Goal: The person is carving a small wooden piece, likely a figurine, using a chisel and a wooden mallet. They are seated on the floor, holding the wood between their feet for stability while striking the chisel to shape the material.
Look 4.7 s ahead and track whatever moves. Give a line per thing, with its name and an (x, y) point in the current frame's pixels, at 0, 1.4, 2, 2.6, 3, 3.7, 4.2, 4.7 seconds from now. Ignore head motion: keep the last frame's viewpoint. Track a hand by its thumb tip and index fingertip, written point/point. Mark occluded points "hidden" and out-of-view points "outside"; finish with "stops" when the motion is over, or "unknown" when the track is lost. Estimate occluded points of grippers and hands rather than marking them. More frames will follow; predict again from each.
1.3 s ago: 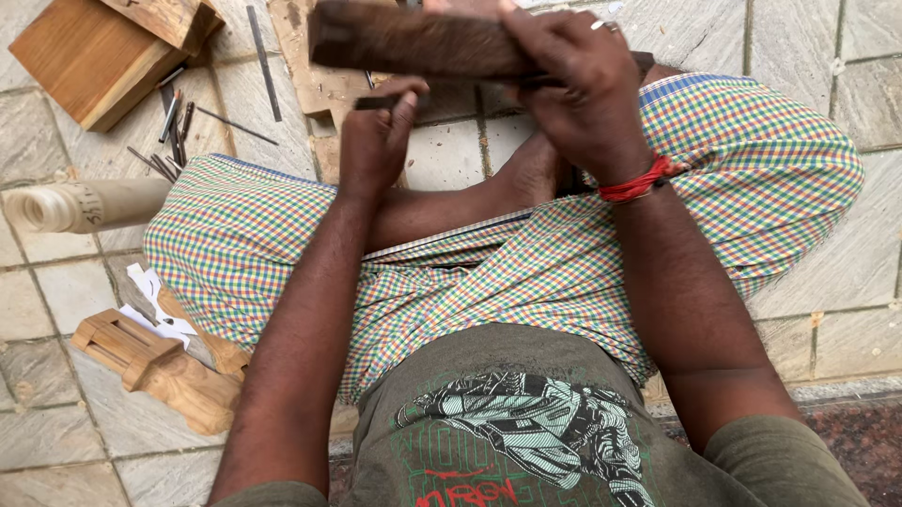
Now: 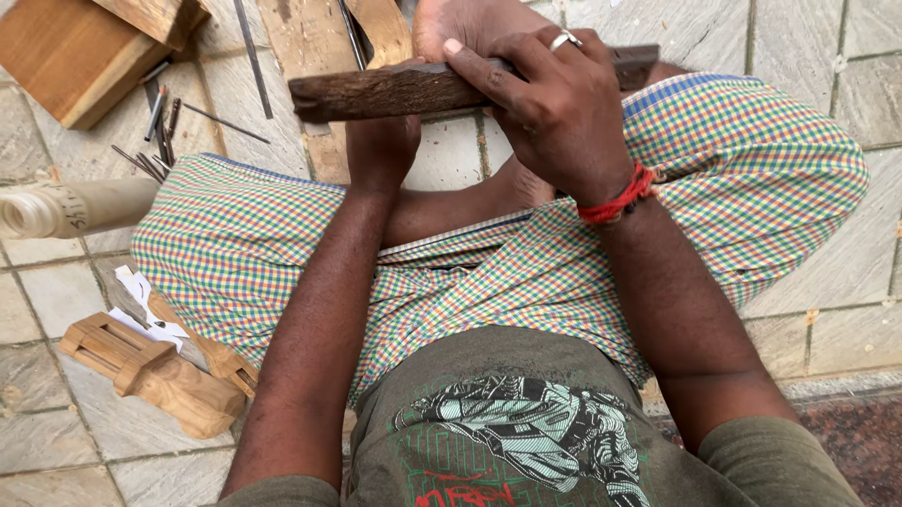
dark wooden mallet: (472, 85) (528, 77) (474, 94) (451, 99) (514, 76) (625, 55) (607, 51) (549, 68)
flat metal chisel: hidden (444, 61) hidden hidden (421, 141) (403, 66) (433, 43) (454, 46)
left hand: (413, 99)/(414, 67) (431, 91)/(440, 59) (437, 86)/(444, 82) (436, 89)/(453, 80) (418, 123)/(414, 118) (413, 82)/(418, 72) (432, 68)/(438, 48) (449, 72)/(459, 49)
right hand: (491, 92)/(456, 52) (513, 147)/(564, 47) (495, 153)/(509, 83) (483, 155)/(480, 91) (512, 140)/(545, 65) (587, 106)/(663, 26) (573, 114)/(649, 22) (518, 130)/(575, 39)

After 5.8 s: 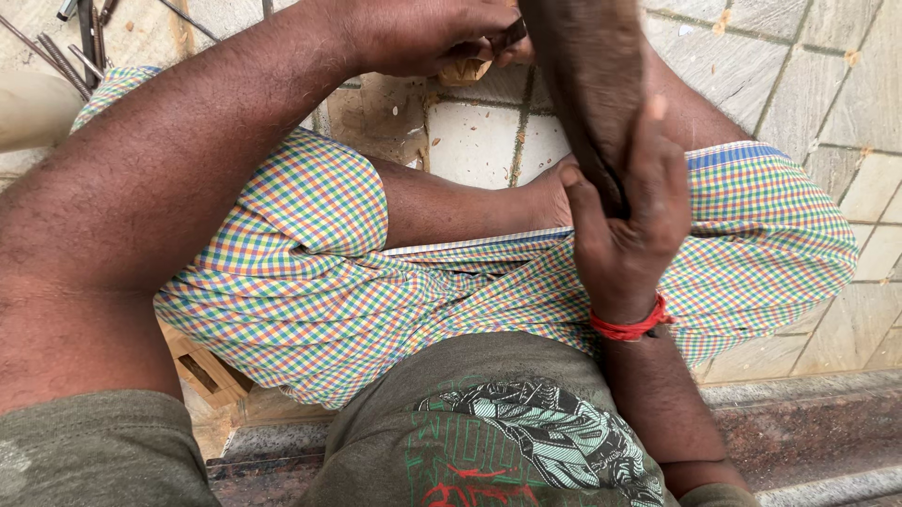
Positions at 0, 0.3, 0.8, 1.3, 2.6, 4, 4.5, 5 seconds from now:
dark wooden mallet: (599, 106) (604, 101) (579, 94) (562, 102) (646, 80) (618, 81) (639, 92) (608, 90)
flat metal chisel: (510, 35) (517, 37) hidden hidden (488, 85) (518, 18) (521, 13) (513, 27)
left hand: (490, 60)/(521, 39) (506, 24)/(501, 47) (523, 39)/(510, 44) (516, 41)/(502, 48) (465, 80)/(495, 77) (500, 49)/(528, 38) (497, 46)/(511, 32) (493, 53)/(500, 45)
right hand: (570, 166)/(655, 100) (571, 165)/(644, 111) (574, 172)/(631, 117) (579, 179)/(620, 122) (612, 173)/(702, 111) (586, 166)/(680, 98) (590, 163)/(688, 100) (585, 170)/(666, 100)

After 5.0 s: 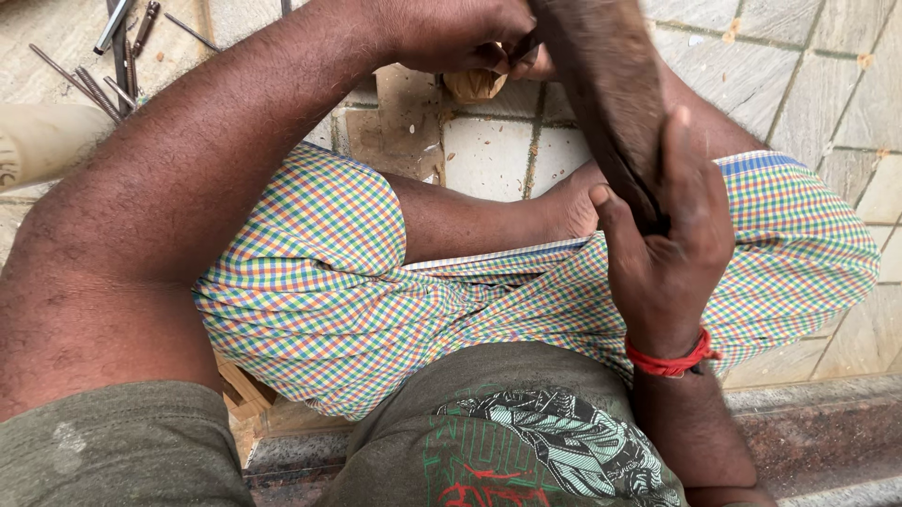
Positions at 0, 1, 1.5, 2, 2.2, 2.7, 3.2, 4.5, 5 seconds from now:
dark wooden mallet: (617, 113) (587, 100) (707, 101) (667, 96) (597, 83) (706, 72) (747, 112) (744, 85) (742, 80)
flat metal chisel: (521, 46) (507, 10) outside (511, 28) (500, 25) (473, 16) (445, 8) outside outside
left hand: (502, 72)/(509, 64) (520, 48)/(515, 64) (492, 22)/(507, 9) (488, 50)/(508, 48) (519, 42)/(524, 50) (471, 78)/(493, 77) (472, 36)/(466, 26) outside outside
right hand: (595, 189)/(675, 125) (592, 190)/(666, 126) (646, 176)/(753, 119) (618, 172)/(723, 110) (594, 172)/(653, 108) (655, 169)/(735, 99) (752, 123)/(739, 93) (733, 106)/(731, 74) (728, 109)/(732, 69)

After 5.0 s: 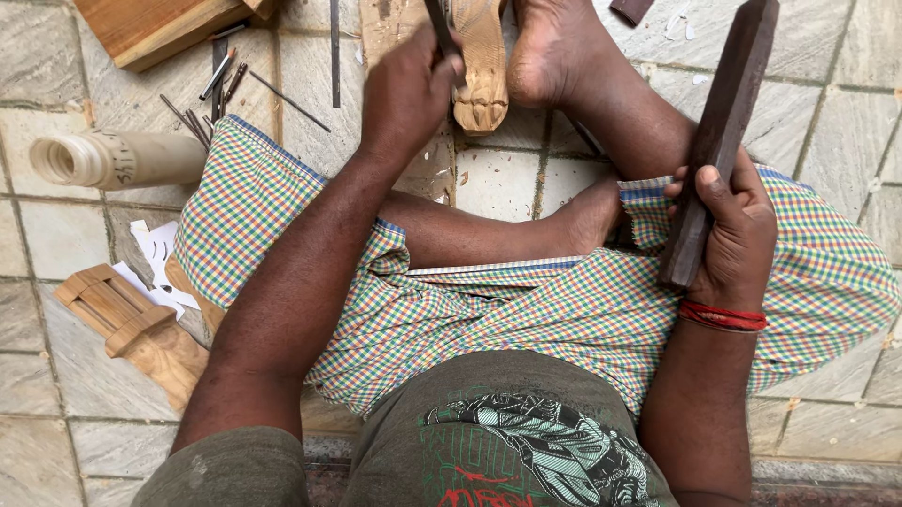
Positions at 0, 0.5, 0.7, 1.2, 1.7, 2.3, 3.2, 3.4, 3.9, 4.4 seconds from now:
dark wooden mallet: (719, 144) (711, 143) (707, 142) (708, 141) (711, 141) (712, 139) (649, 119) (566, 119) (340, 122) (415, 116)
flat metal chisel: (443, 31) (395, 64) (407, 71) (409, 76) (412, 82) (404, 38) (397, 115) (397, 121) hidden hidden
left hand: (455, 59)/(453, 45) (401, 82)/(388, 71) (413, 89)/(396, 74) (414, 98)/(398, 83) (408, 102)/(400, 92) (424, 62)/(412, 56) (415, 115)/(398, 103) (415, 115)/(411, 108) (431, 118)/(425, 142) (436, 120)/(436, 149)
right hand: (704, 169)/(712, 134) (698, 171)/(709, 135) (694, 169)/(705, 134) (692, 167)/(707, 131) (693, 167)/(710, 129) (694, 166)/(711, 128) (617, 187)/(677, 110) (543, 186)/(581, 83) (431, 163)/(377, 97) (438, 127)/(382, 95)

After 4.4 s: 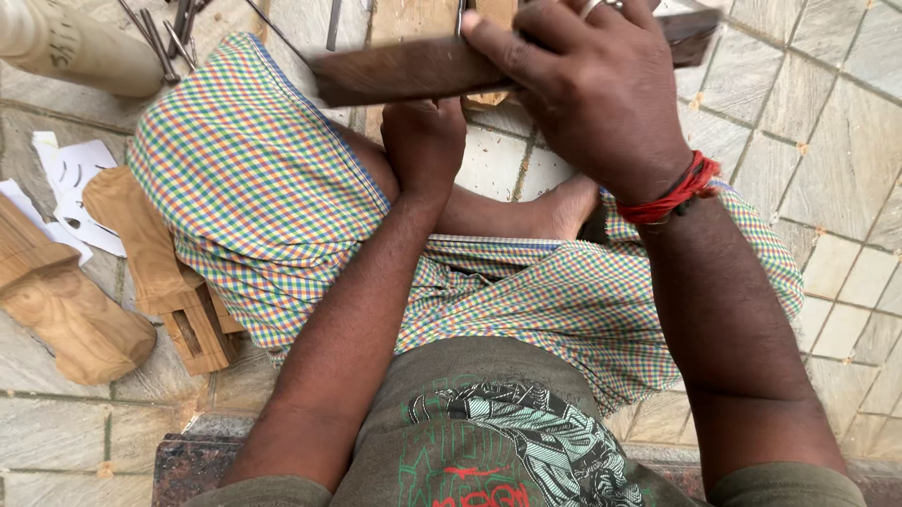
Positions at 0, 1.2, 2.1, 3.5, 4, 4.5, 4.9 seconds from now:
dark wooden mallet: (507, 59) (586, 35) (510, 62) (659, 53) (653, 53) (660, 62) (670, 77)
flat metal chisel: hidden (423, 77) (443, 93) (499, 60) (501, 56) (502, 52) (501, 49)
left hand: (452, 86)/(442, 117) (444, 82)/(440, 57) (450, 90)/(443, 114) (497, 73)/(508, 44) (487, 75)/(501, 55) (489, 76)/(503, 57) (499, 67)/(504, 47)
right hand: (522, 78)/(485, 25) (594, 102)/(641, 16) (558, 128)/(585, 38) (630, 86)/(657, 17) (619, 95)/(652, 19) (617, 118)/(644, 48) (640, 115)/(702, 45)

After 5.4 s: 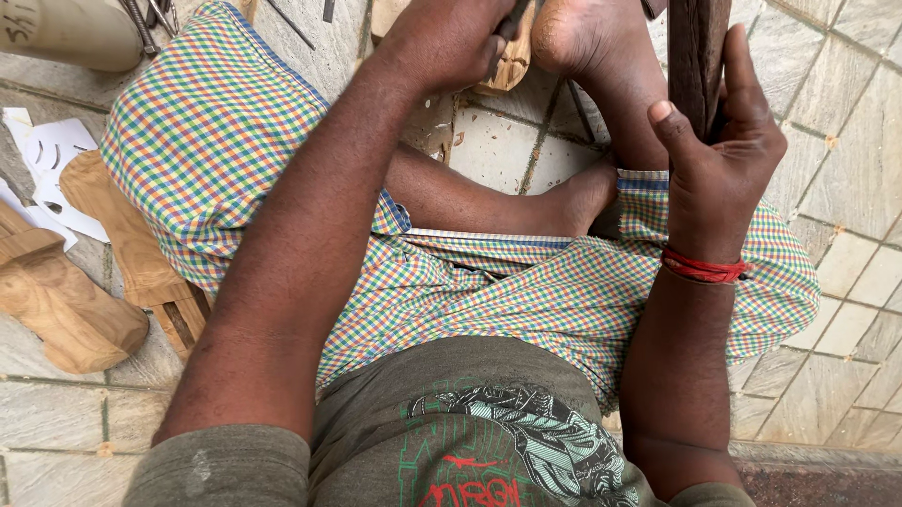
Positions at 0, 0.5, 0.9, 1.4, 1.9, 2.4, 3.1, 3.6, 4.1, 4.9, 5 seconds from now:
dark wooden mallet: (696, 63) (637, 49) (597, 40) (520, 42) (525, 48) (568, 33) (517, 32) (763, 64) (743, 65) (769, 61) (769, 61)
flat metal chisel: (510, 24) (437, 37) (450, 36) (458, 42) (453, 37) (417, 26) (452, 58) (364, 3) outside (538, 152) (554, 142)
left hand: (496, 41)/(505, 26) (442, 51)/(433, 40) (454, 44)/(448, 33) (455, 53)/(444, 36) (457, 61)/(439, 50) (430, 35)/(415, 21) (451, 64)/(438, 61) (394, 5)/outside outside (529, 175)/(545, 158) (525, 161)/(538, 140)
right hand: (659, 109)/(734, 36) (601, 86)/outside (599, 79)/(611, 18) (553, 77)/(546, 33) (550, 85)/(549, 14) (585, 87)/(604, 9) (562, 102)/(572, 11) (732, 97)/(758, 58) (714, 120)/(737, 116) (551, 123)/(534, 122) (571, 121)/(554, 119)

